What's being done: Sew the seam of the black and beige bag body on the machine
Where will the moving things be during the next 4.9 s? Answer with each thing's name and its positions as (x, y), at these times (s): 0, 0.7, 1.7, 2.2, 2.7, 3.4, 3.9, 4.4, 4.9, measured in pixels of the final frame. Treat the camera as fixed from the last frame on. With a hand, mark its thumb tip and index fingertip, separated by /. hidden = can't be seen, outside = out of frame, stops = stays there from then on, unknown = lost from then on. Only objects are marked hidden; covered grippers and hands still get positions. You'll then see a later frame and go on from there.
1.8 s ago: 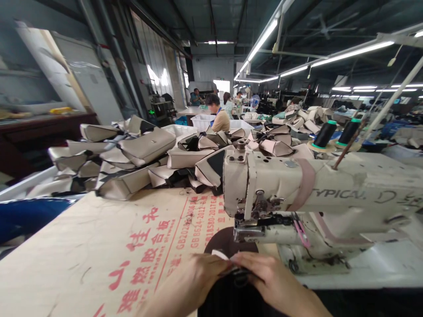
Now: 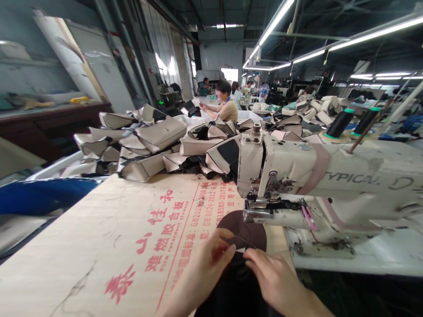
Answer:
black and beige bag body: (235, 291) (237, 282) (231, 284) (225, 239) (217, 238) (206, 237) (207, 235) (203, 238) (203, 239)
left hand: (237, 253)/(237, 251) (223, 258)/(238, 252) (216, 248)/(222, 251) (235, 199)/(235, 203) unknown
right hand: (252, 263)/(242, 258) (247, 255)/(238, 253) (246, 250)/(239, 254) (247, 214)/(239, 219) (246, 210)/(239, 215) (246, 212)/(239, 216) (247, 208)/(240, 213) (249, 208)/(243, 219) (248, 205)/(242, 218)

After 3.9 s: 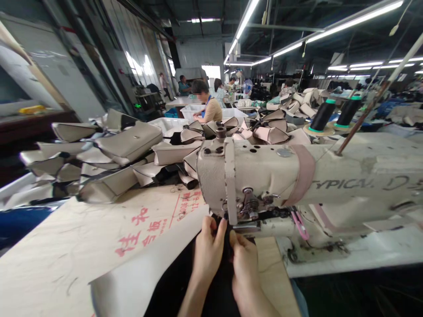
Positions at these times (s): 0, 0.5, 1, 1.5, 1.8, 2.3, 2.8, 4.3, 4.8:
black and beige bag body: (178, 277) (173, 283) (174, 285) (174, 283) (175, 284) (173, 283) (181, 275) (189, 271) (151, 286)
left hand: (225, 222)/(219, 227) (224, 222)/(217, 233) (223, 223)/(216, 232) (223, 221)/(215, 231) (224, 221)/(217, 229) (224, 222)/(215, 233) (222, 214)/(220, 216) (207, 238)/(206, 229) unknown
right hand: (230, 231)/(223, 235) (232, 231)/(227, 243) (231, 227)/(226, 242) (377, 237)/(387, 220) (374, 243)/(380, 223) (376, 244)/(381, 225) (371, 243)/(381, 223) unknown

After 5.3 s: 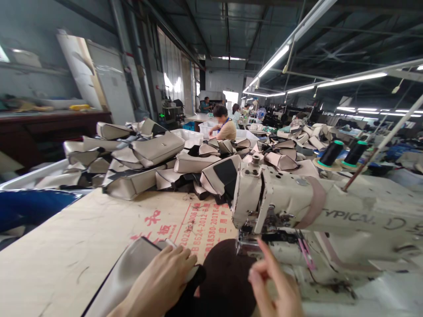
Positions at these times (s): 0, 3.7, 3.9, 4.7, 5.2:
black and beige bag body: (142, 280) outside (187, 316) outside (226, 308)

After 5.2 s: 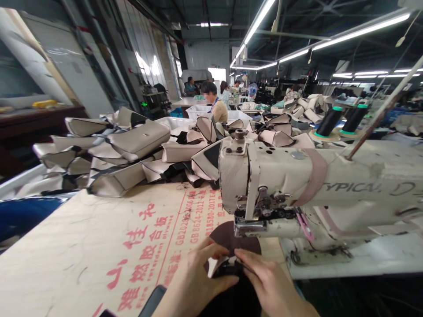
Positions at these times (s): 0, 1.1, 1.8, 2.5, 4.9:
black and beige bag body: (221, 295) (230, 306) outside outside (202, 257)
left hand: (233, 275)/(232, 256) (235, 273)/(228, 291) (234, 260)/(224, 281) (218, 283)/(233, 277) unknown
right hand: (245, 270)/(231, 253) (237, 297)/(243, 291) (239, 282)/(235, 279) (239, 280)/(234, 273) (240, 225)/(231, 233)

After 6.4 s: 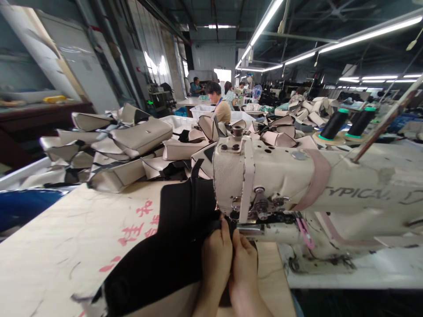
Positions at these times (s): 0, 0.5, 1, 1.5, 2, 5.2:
black and beige bag body: (169, 262) (171, 251) (165, 254) (164, 253) (163, 250) (124, 251)
left hand: (225, 223)/(233, 238) (225, 224)/(229, 232) (223, 221)/(226, 224) (223, 218)/(227, 226) (224, 217)/(227, 222) (131, 277)/(159, 245)
right hand: (235, 230)/(227, 234) (235, 231)/(229, 238) (234, 231)/(227, 236) (232, 229)/(227, 236) (379, 259)/(386, 239) unknown

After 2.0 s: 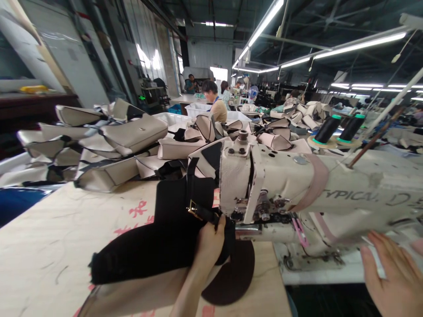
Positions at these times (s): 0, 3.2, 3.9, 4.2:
black and beige bag body: (162, 251) (120, 253) (51, 293) (143, 274)
left hand: (223, 217)/(226, 222) (128, 279)/(157, 246) (104, 287)/(130, 259) (112, 282)/(146, 250)

